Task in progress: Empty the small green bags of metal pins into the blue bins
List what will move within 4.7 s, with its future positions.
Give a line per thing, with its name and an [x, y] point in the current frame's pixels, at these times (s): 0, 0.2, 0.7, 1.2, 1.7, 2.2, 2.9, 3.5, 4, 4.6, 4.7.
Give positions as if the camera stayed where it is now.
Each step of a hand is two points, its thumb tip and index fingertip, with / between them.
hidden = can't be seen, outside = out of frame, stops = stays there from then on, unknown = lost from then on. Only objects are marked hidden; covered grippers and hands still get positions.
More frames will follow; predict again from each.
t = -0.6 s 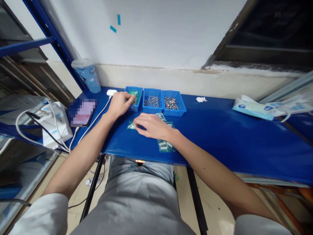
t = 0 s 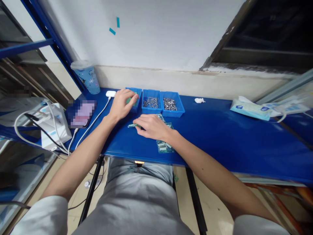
small green bag of pins: [133, 125] [145, 109] [152, 103] [151, 103] [149, 102] [149, 102] [149, 103] [147, 104] [146, 103] [148, 101] [145, 98]
left hand: [139, 95]/[138, 100] [142, 98]/[144, 103] [148, 105]/[146, 106] [148, 106]/[146, 103] [148, 104]/[145, 102] [148, 104]/[145, 103] [148, 105]/[145, 103] [148, 105]/[146, 104] [146, 106]/[145, 104] [146, 101]/[142, 102] [143, 98]/[140, 96]
right hand: [137, 124]/[135, 125] [146, 110]/[142, 108] [149, 106]/[149, 100] [151, 106]/[149, 101] [151, 106]/[150, 101] [151, 106]/[150, 104] [151, 106]/[150, 105] [149, 106]/[149, 106] [149, 107]/[149, 105] [150, 104]/[152, 105] [151, 103]/[151, 103]

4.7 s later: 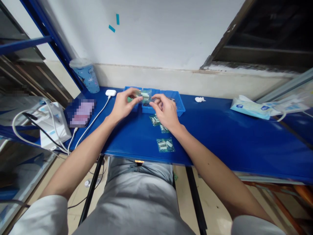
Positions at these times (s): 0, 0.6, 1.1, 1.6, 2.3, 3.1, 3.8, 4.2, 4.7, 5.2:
small green bag of pins: [145, 97] [134, 96] [134, 96] [134, 96] hidden hidden hidden hidden hidden hidden
small green bag of pins: [155, 121] [155, 121] [153, 120] [151, 115] [149, 101] [151, 102] [149, 106] [147, 106] [148, 104] [151, 101]
left hand: [143, 97]/[139, 95] [131, 88]/[131, 84] [129, 97]/[130, 89] [132, 90]/[131, 83] [148, 105]/[147, 101] [149, 106]/[148, 104] [147, 109]/[147, 108] [145, 111]/[145, 109] [148, 108]/[147, 107] [148, 105]/[148, 104]
right hand: [151, 102]/[151, 102] [149, 119]/[161, 120] [151, 122]/[155, 123] [147, 114]/[146, 117] [153, 103]/[151, 104] [150, 105]/[151, 106] [151, 109]/[150, 109] [150, 110]/[148, 111] [150, 107]/[150, 108] [151, 106]/[152, 107]

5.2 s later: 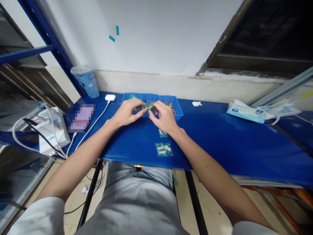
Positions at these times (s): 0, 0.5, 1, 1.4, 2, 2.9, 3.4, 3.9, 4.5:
small green bag of pins: [149, 106] [148, 108] [147, 109] [147, 109] [147, 109] [147, 109] [148, 108] [149, 107] [130, 93]
left hand: [147, 110]/[147, 108] [146, 111]/[147, 110] [146, 112]/[147, 111] [147, 113]/[148, 110] [147, 112]/[146, 111] [148, 111]/[148, 108] [148, 111]/[146, 109] [151, 113]/[144, 112] [130, 92]/[126, 95]
right hand: [150, 111]/[150, 112] [149, 111]/[149, 111] [148, 111]/[148, 112] [149, 111]/[149, 112] [148, 112]/[148, 112] [150, 111]/[149, 112] [149, 111]/[149, 111] [149, 109]/[152, 114] [159, 102]/[158, 106]

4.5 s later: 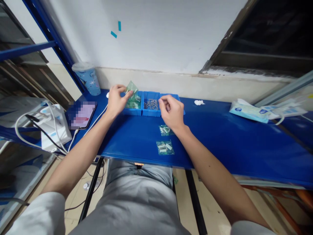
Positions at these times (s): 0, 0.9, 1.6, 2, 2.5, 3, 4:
small green bag of pins: [132, 91] [137, 101] hidden hidden hidden hidden hidden
small green bag of pins: [165, 130] [163, 129] [150, 107] stops
left hand: [132, 90]/[128, 93] [135, 98]/[135, 103] [151, 111]/[151, 106] [151, 110]/[149, 106] [149, 109]/[148, 109] stops
right hand: [161, 100]/[159, 104] [165, 136]/[165, 128] [151, 108]/[151, 109] [153, 107]/[153, 112] [150, 110]/[149, 111] stops

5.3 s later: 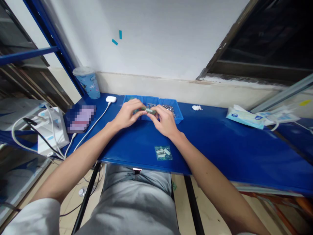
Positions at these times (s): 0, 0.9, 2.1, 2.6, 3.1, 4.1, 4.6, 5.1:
small green bag of pins: [150, 111] [148, 107] [149, 113] [150, 111] [150, 110] [135, 106] [136, 107] hidden
small green bag of pins: [163, 153] [163, 153] [163, 153] [163, 153] [163, 153] [163, 153] [162, 153] [149, 113]
left hand: [148, 112]/[145, 112] [147, 109]/[143, 104] [146, 114]/[147, 113] [148, 114]/[148, 110] [142, 107]/[148, 107] [137, 98]/[137, 101] [138, 101]/[138, 104] [145, 108]/[149, 106]
right hand: [148, 114]/[149, 115] [153, 110]/[149, 110] [150, 115]/[148, 115] [151, 114]/[151, 110] [157, 112]/[150, 106] [150, 117]/[153, 122] [160, 153]/[160, 147] [151, 116]/[155, 117]

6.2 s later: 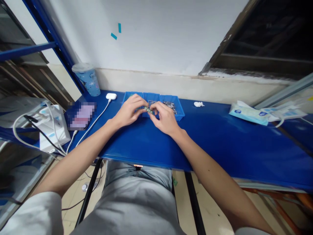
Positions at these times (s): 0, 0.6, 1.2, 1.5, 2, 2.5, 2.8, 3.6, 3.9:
small green bag of pins: [149, 110] [149, 107] [149, 109] [149, 106] [149, 106] [148, 108] [149, 105] [151, 103] [151, 104]
left hand: [148, 110]/[148, 110] [149, 108]/[146, 106] [146, 106]/[149, 105] [146, 105]/[147, 106] [148, 109]/[147, 108] [145, 108]/[145, 109] [148, 108]/[145, 104] [143, 103]/[148, 105] [143, 103]/[148, 105]
right hand: [150, 112]/[149, 112] [150, 109]/[150, 104] [154, 107]/[151, 107] [154, 109]/[149, 106] [153, 108]/[150, 108] [149, 111]/[148, 110] [150, 109]/[151, 110] [151, 108]/[156, 114] [150, 108]/[155, 114]

